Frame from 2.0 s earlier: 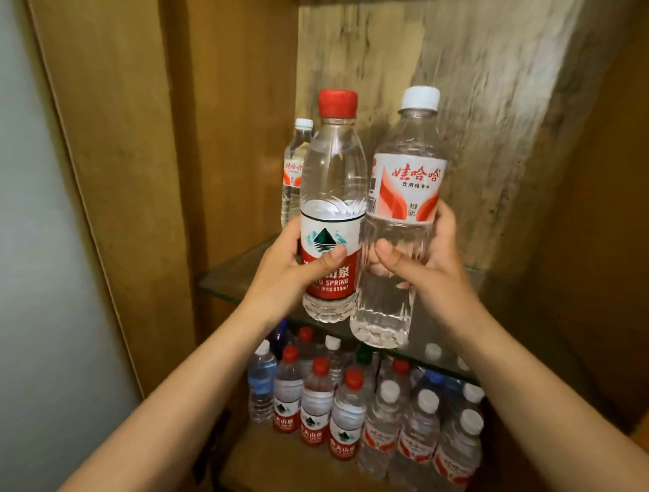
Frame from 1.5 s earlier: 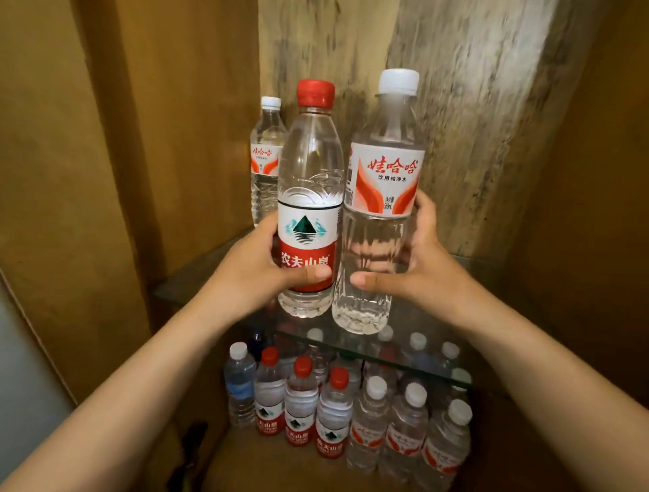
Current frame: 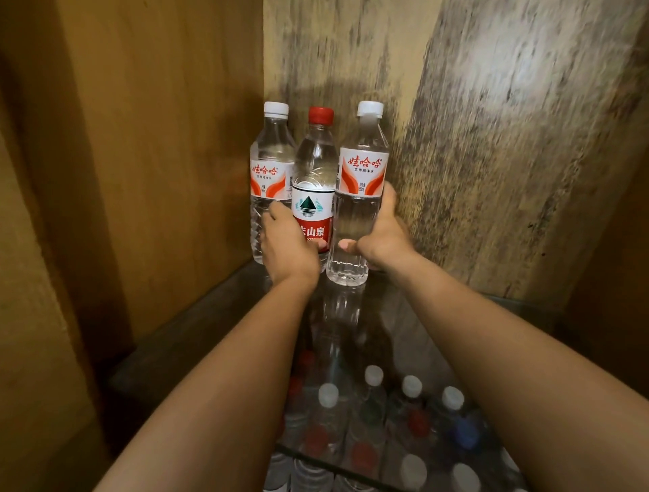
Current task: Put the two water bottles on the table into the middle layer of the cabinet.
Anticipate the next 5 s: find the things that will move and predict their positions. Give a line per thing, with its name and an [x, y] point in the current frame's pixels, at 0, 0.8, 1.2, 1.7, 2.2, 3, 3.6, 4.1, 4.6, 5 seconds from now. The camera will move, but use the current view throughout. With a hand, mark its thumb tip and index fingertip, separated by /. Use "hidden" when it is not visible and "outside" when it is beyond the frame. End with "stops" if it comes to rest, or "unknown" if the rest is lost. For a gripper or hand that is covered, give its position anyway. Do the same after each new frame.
white-capped Wahaha water bottle: [359, 194] [361, 193] [367, 220] stops
left hand: [319, 237]/[285, 211] [320, 236]/[289, 213] [346, 272]/[349, 266] outside outside outside outside outside outside outside
right hand: [338, 242]/[382, 180] [340, 239]/[397, 182] [365, 287]/[369, 257] outside outside outside outside outside outside outside

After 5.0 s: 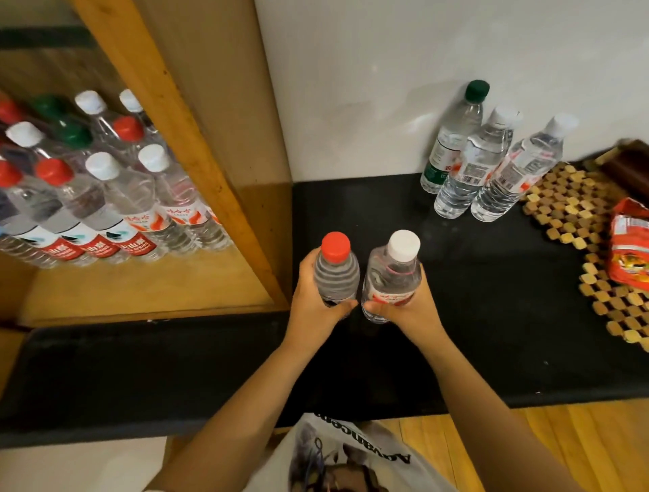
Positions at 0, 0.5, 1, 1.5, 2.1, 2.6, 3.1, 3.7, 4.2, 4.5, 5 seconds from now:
red-capped water bottle: [336, 274] [335, 289] [237, 336] outside hidden hidden hidden outside outside outside outside
white-capped Wahaha water bottle: [391, 277] [390, 291] [323, 323] outside hidden hidden hidden outside outside outside outside
left hand: [361, 301]/[331, 251] [357, 324]/[331, 271] [269, 374]/[246, 302] outside unknown
right hand: [364, 308]/[389, 258] [358, 331]/[383, 283] [286, 389]/[318, 307] outside unknown

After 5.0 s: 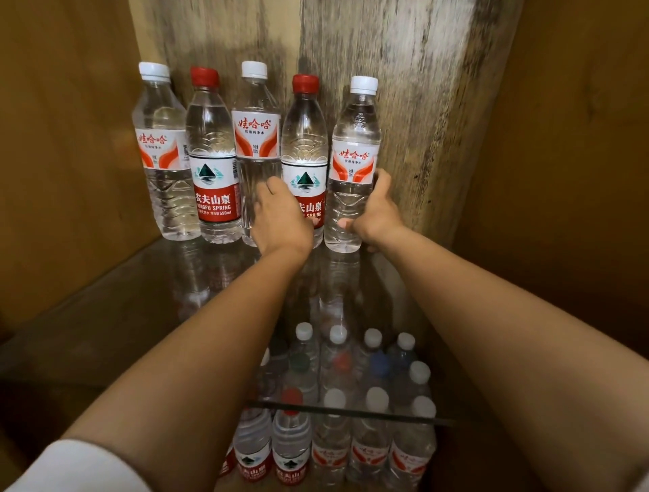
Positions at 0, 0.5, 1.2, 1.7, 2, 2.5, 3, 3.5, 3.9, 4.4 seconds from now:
red-capped water bottle: [304, 162] [303, 177] stops
white-capped Wahaha water bottle: [353, 165] [353, 194] stops
white-capped Wahaha water bottle: [633, 431] [633, 431] [633, 431] [633, 431] [633, 431] [638, 436] outside outside outside outside
left hand: [314, 216]/[281, 186] [310, 232]/[312, 224] outside outside outside/[641, 403] outside outside outside outside outside
right hand: [338, 219]/[375, 170] [351, 245]/[344, 230] outside outside outside outside outside outside outside outside

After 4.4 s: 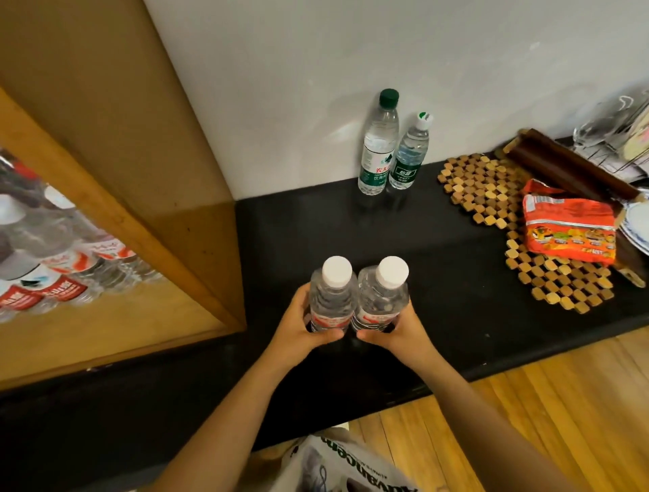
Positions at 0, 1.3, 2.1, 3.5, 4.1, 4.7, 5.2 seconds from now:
white-capped Wahaha water bottle: [333, 297] hidden hidden outside outside outside outside
white-capped Wahaha water bottle: [381, 297] outside hidden outside outside outside outside
right hand: [355, 335]/[372, 281] outside unknown

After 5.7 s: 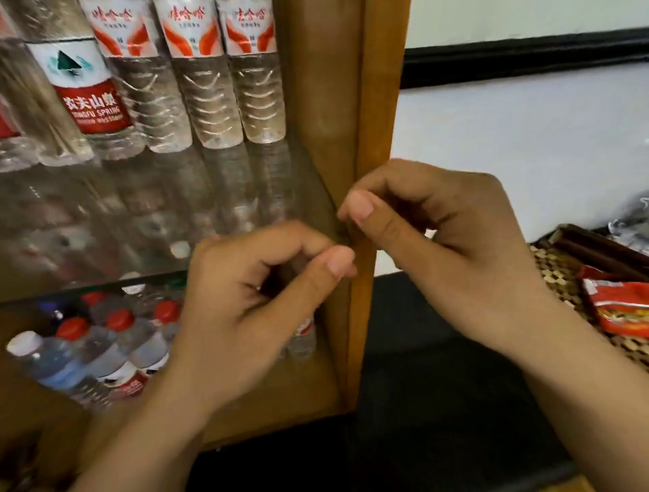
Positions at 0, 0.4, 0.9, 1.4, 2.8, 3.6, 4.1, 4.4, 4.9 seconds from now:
green-capped water bottle: [456, 233] [456, 233] [456, 233] [458, 238] [445, 359] [425, 382] [272, 454] [63, 485] hidden
small green-label water bottle: [480, 237] [480, 237] [480, 237] [480, 242] [478, 359] [482, 384] [354, 463] [175, 483] outside
left hand: [352, 244]/[357, 273] [496, 281]/[507, 297] [467, 243]/[474, 242] [472, 221]/[459, 205] [460, 352]/[449, 332] [441, 420]/[421, 379] outside/[276, 451] outside/[103, 473] outside
right hand: [348, 188]/[340, 222] [516, 254]/[522, 288] [511, 239]/[514, 254] [483, 245]/[482, 212] [488, 355]/[469, 328] [466, 415]/[482, 364] outside/[364, 426] outside/[202, 420] outside

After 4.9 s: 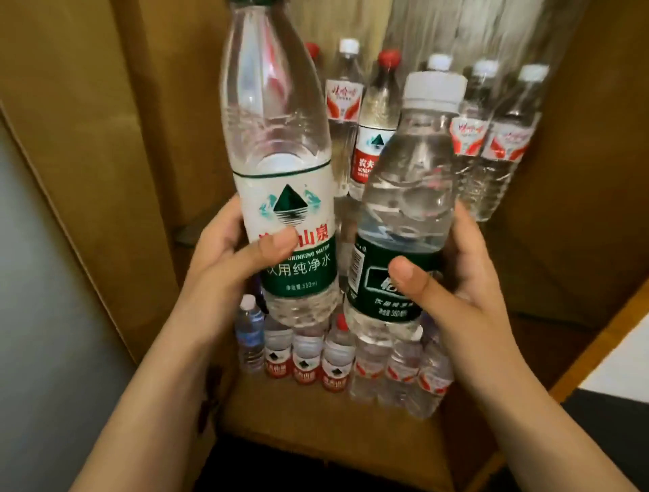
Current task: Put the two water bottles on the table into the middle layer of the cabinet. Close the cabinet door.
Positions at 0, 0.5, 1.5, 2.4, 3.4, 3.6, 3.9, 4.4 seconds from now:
green-capped water bottle: [281, 167] [291, 140] [268, 124] [259, 115] [245, 124] stops
small green-label water bottle: [406, 213] [354, 177] [310, 150] [293, 143] [285, 154] stops
wood-framed glass cabinet door: [51, 314] [51, 314] [51, 314] [51, 314] [51, 314] [51, 314] [51, 314] outside
left hand: [300, 245]/[298, 192] [304, 195]/[290, 151] [284, 179]/[249, 133] [247, 153]/[226, 103] [225, 368]/[223, 314] outside unknown
right hand: [385, 264]/[407, 183] [335, 205]/[364, 149] [300, 181]/[324, 135] [283, 171]/[314, 126] [264, 374]/[243, 378] outside unknown

